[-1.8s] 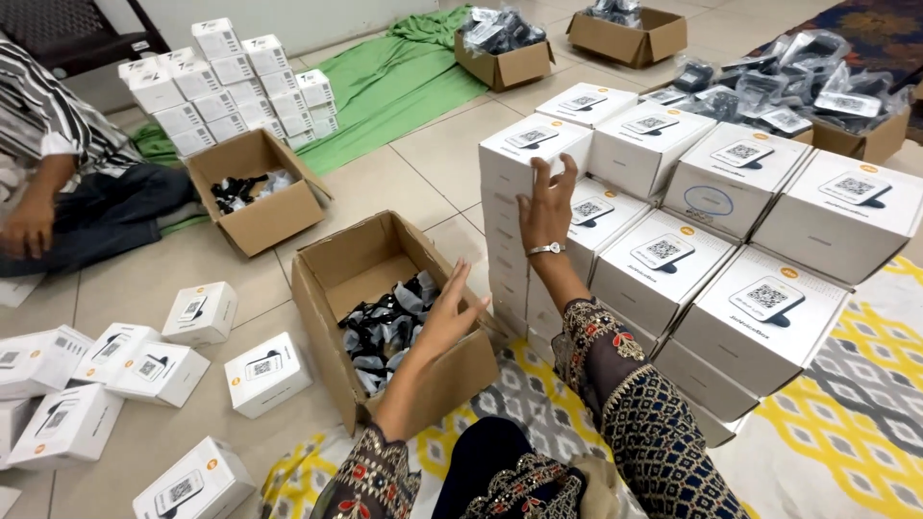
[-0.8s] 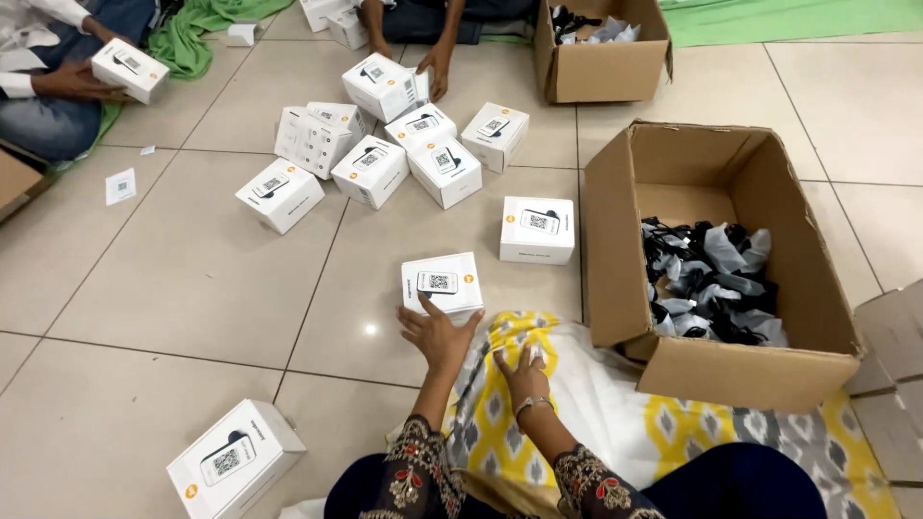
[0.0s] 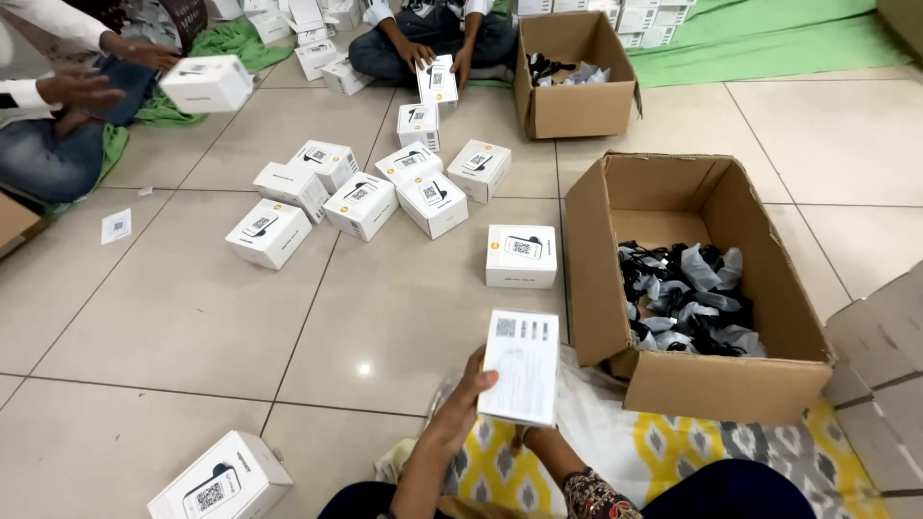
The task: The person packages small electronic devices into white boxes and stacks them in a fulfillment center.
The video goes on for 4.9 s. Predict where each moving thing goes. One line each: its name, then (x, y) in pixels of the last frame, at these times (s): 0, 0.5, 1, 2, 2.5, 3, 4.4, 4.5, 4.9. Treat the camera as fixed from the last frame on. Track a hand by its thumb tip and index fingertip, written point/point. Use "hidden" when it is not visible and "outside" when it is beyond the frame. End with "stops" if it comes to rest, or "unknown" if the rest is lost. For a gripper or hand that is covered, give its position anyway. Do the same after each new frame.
white product box with QR code: (519, 366) (545, 409) (566, 448) (550, 423) (548, 434) (559, 440) (576, 465) (572, 472) (564, 464)
left hand: (493, 375)/(491, 348) (487, 401)/(535, 403) (504, 409)/(501, 407) (539, 430)/(506, 416) (527, 421)/(485, 420) (521, 415)/(488, 399) (560, 469)/(551, 473) (550, 458)/(548, 466) (448, 402)/(433, 375)
right hand: (482, 432)/(502, 378) (546, 482)/(611, 416) (576, 505)/(626, 454) (588, 473)/(579, 466) (606, 473)/(595, 471) (616, 495)/(608, 483) outside/(578, 491) outside/(566, 488) outside/(555, 491)

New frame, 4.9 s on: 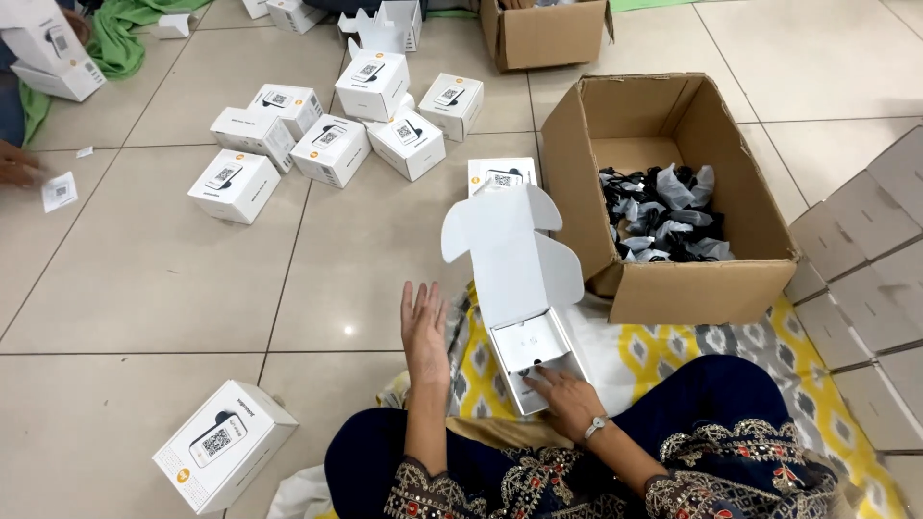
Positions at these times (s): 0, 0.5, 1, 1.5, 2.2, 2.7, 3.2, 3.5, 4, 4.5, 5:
black cable in a translucent plastic bag: hidden hidden hidden hidden hidden hidden (658, 197) (639, 267) (565, 324) (551, 333) (526, 329)
left hand: (423, 300)/(408, 283) (465, 306)/(459, 295) (480, 315)/(475, 309) (511, 330)/(501, 319) (630, 246)/(632, 231) (594, 228)/(590, 223) (660, 205)/(657, 184) (616, 263)/(611, 253) (500, 319)/(505, 314) (549, 347)/(545, 327) (538, 334)/(528, 314)
right hand: (547, 415)/(528, 379) (527, 379)/(513, 332) (537, 369)/(515, 317) (544, 377)/(528, 363) (684, 275)/(681, 267) (703, 261)/(694, 254) (690, 265)/(688, 255) (683, 277)/(660, 253) (598, 320)/(589, 322) (562, 324)/(557, 328) (538, 334)/(536, 308)

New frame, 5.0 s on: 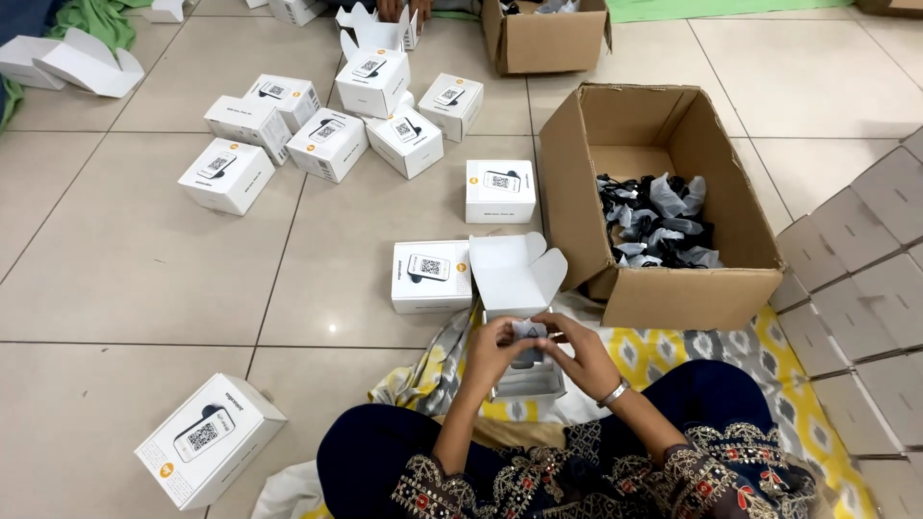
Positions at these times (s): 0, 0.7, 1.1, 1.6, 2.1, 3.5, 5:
white product box with QR code: (524, 356) (518, 351) (520, 352) (519, 350) (518, 349) (527, 352) (541, 350)
left hand: (538, 344)/(527, 322) (490, 349)/(491, 342) (495, 343)/(495, 335) (492, 357)/(493, 346) (497, 354)/(489, 340) (500, 331)/(475, 301) (472, 298)/(508, 291)
right hand: (539, 345)/(537, 318) (518, 370)/(517, 341) (527, 366)/(524, 337) (521, 358)/(522, 328) (522, 356)/(524, 332) (537, 362)/(537, 319) (598, 341)/(598, 342)

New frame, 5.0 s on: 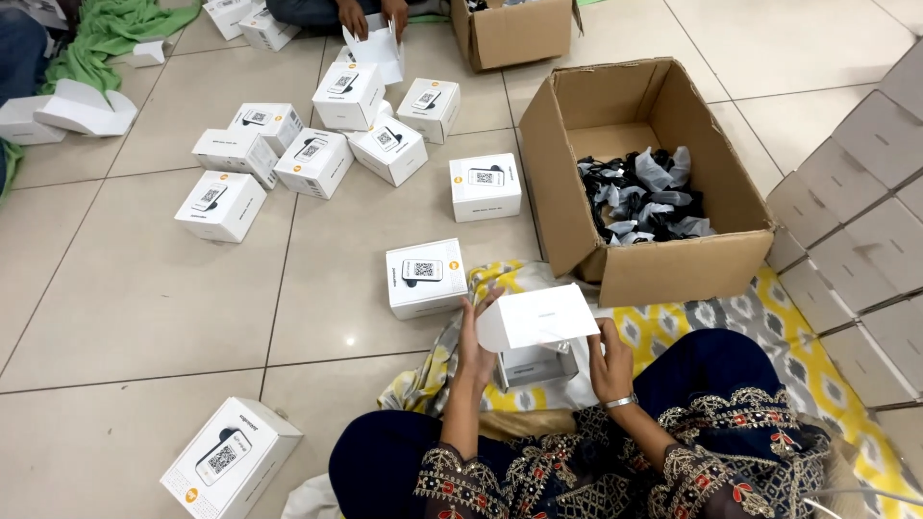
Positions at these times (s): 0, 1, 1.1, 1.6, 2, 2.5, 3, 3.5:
white product box with QR code: (537, 343) (530, 360) (531, 357) (530, 326) (533, 337) (497, 343) (500, 333) (498, 332)
left hand: (461, 300)/(497, 288) (509, 354)/(492, 347) (507, 352)/(491, 347) (508, 320)/(507, 310) (491, 308)/(515, 288) (436, 301)/(451, 292) (440, 292)/(468, 276) (458, 291)/(467, 281)
right hand: (591, 328)/(591, 328) (549, 358)/(562, 340) (546, 350)/(557, 334) (573, 310)/(559, 300) (586, 299)/(557, 300) (530, 309)/(517, 291) (528, 301)/(525, 283) (527, 311)/(518, 284)

